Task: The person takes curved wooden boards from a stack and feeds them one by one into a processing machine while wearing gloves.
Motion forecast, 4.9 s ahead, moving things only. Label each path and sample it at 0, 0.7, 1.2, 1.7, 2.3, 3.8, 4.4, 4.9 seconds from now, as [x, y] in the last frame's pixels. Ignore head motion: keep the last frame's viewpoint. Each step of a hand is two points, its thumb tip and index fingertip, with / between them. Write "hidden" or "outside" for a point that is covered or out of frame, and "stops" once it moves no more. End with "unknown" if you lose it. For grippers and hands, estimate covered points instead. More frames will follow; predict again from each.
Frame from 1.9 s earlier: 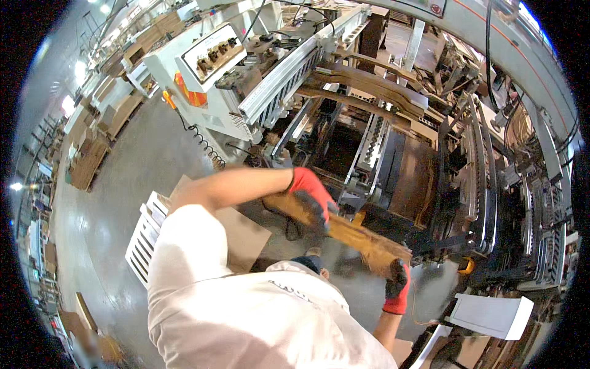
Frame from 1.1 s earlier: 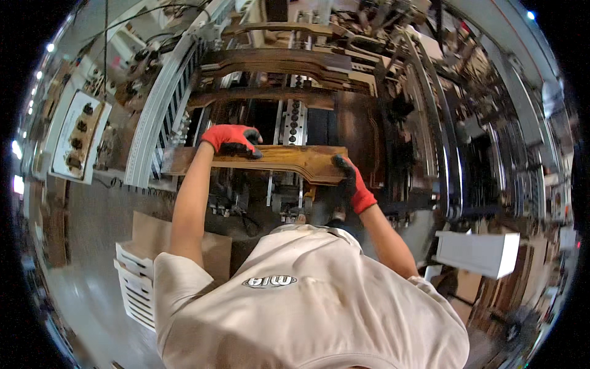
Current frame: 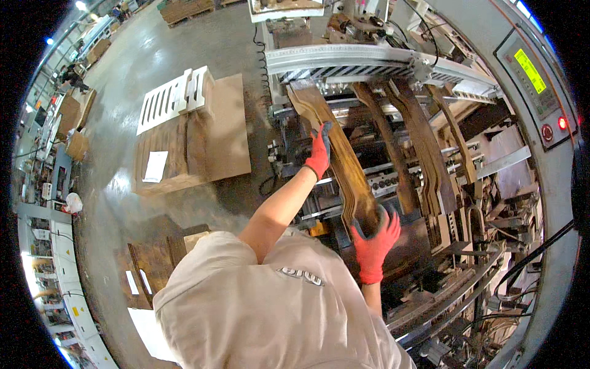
stack of curved wooden boards: [339, 161] [335, 148] stops
curved wooden board: [346, 157] [398, 140] [392, 156] [392, 152] [376, 132] [394, 158] stops
left hand: [321, 128]/[323, 124] [384, 115]/[354, 117] [383, 125]/[372, 124] [387, 127]/[377, 120] [360, 100]/[341, 95] [382, 114]/[373, 118] [384, 120]/[373, 127] [385, 118]/[376, 124]
right hand: [356, 226]/[386, 208] [404, 219]/[422, 208] [403, 207]/[423, 207] [414, 211]/[415, 211] [405, 189]/[408, 188] [400, 219]/[407, 221] [401, 221]/[407, 221] [402, 224]/[407, 225]

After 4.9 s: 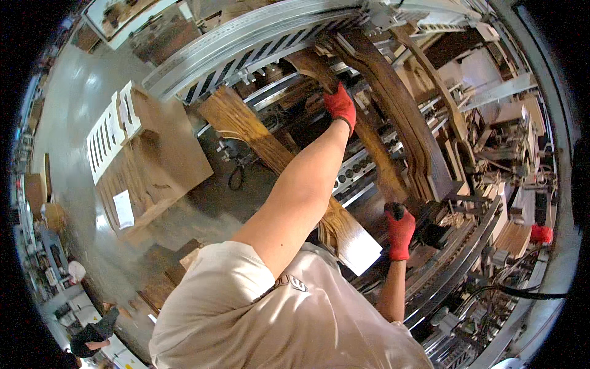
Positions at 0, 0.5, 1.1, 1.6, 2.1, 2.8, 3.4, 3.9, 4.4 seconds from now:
curved wooden board: [364, 131] [364, 126] [365, 126] [366, 132] [359, 119] [358, 115] [356, 113] [360, 118] [352, 107]
left hand: [338, 82]/[329, 89] [341, 85]/[332, 90] [342, 85]/[335, 88] [342, 87]/[331, 91] [334, 84]/[322, 89] [339, 82]/[333, 84] [339, 84]/[329, 88] [333, 83]/[330, 87] [330, 84]/[350, 81]
right hand: [388, 211]/[395, 208] [386, 250]/[374, 226] [371, 270]/[363, 241] [391, 218]/[400, 199] [359, 141]/[373, 124] [362, 143]/[376, 125] [360, 141]/[374, 122] stops

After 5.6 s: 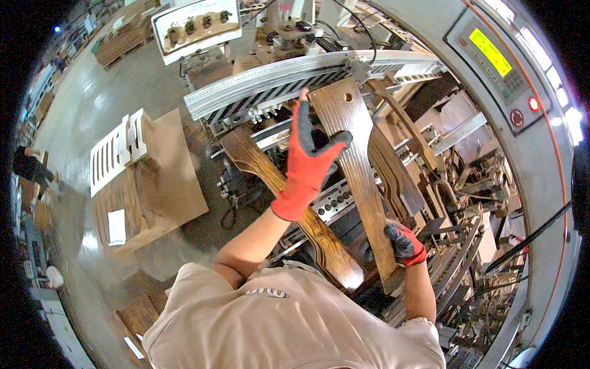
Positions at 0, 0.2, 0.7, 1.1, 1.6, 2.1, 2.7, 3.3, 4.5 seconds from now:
curved wooden board: [360, 175] [352, 178] [370, 212] [371, 205] [376, 131] [380, 147] stops
curved wooden board: [289, 195] [289, 195] [289, 195] [289, 195] [294, 205] [290, 201] [337, 153] [342, 168] [325, 182]
left hand: [344, 143]/[306, 97] [339, 138]/[306, 91] [354, 202]/[349, 160] [353, 208]/[336, 159] [284, 182]/[245, 169] [278, 183]/[238, 173] [327, 147]/[320, 137] [328, 146]/[322, 138] [310, 130]/[319, 135]
right hand: [388, 227]/[377, 219] [392, 238]/[377, 229] [382, 248]/[374, 231] [387, 245]/[385, 225] [380, 144]/[392, 135] [303, 230]/[313, 201] [343, 173]/[350, 158] [381, 224]/[390, 220] [367, 274]/[378, 278]

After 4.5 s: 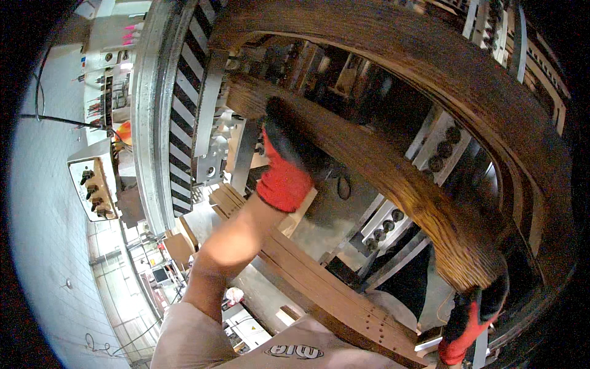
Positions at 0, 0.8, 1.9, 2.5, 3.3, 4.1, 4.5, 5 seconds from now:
curved wooden board: [378, 166] [373, 159] [406, 182] [393, 130] [373, 130] [379, 123] [379, 123] [384, 122]
left hand: [278, 109]/[304, 97] [270, 91]/[296, 84] [271, 84]/[299, 67] [321, 71]/[334, 66] [316, 73]/[320, 75] [318, 72]/[319, 72] [308, 77]/[314, 75] [319, 78]/[321, 78]
right hand: [476, 303]/[498, 297] [464, 303]/[489, 293] [445, 298]/[480, 267] [468, 272]/[487, 259] [477, 265]/[492, 255] [459, 275]/[495, 252] [264, 41]/outside [266, 25]/outside

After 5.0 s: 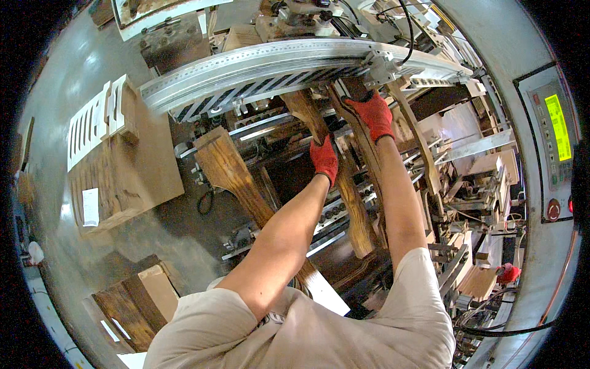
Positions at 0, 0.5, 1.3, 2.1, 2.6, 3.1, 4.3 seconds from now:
curved wooden board: [342, 175] [343, 175] [344, 160] [340, 161] [341, 167] [335, 153] [349, 184]
left hand: [327, 135]/[319, 134] [331, 136]/[322, 134] [336, 131]/[326, 133] [327, 132]/[322, 131] [325, 132]/[321, 131] [317, 131]/[336, 132] [310, 206]/[310, 181]
right hand: [349, 103]/[370, 93] [353, 104]/[377, 88] [343, 185]/[357, 169] [342, 186]/[357, 172] [339, 188]/[356, 170] [339, 186]/[353, 172] [355, 278]/[384, 252]

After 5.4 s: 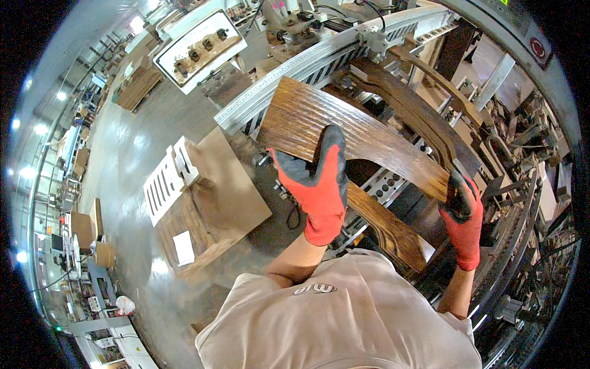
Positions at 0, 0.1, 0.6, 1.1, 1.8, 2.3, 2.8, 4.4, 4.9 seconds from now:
curved wooden board: [373, 140] [372, 139] [421, 102] [415, 105] [421, 109] stops
curved wooden board: [362, 201] [362, 201] [362, 201] [362, 201] [340, 173] [351, 148] [362, 157] [399, 143] [400, 144]
left hand: [334, 145]/[286, 128] [327, 150]/[293, 129] [331, 166]/[322, 143] [328, 209]/[317, 194] [316, 168]/[251, 162] [255, 138]/[248, 132] [262, 147]/[259, 134] [377, 112]/[362, 129] [368, 108]/[355, 120]
right hand: [445, 211]/[457, 176] [447, 213]/[458, 178] [448, 152]/[456, 132] [432, 120]/[441, 102] [392, 213]/[396, 184] [430, 218]/[444, 181] [440, 216]/[454, 185] [446, 202]/[455, 197] [443, 197]/[440, 198]

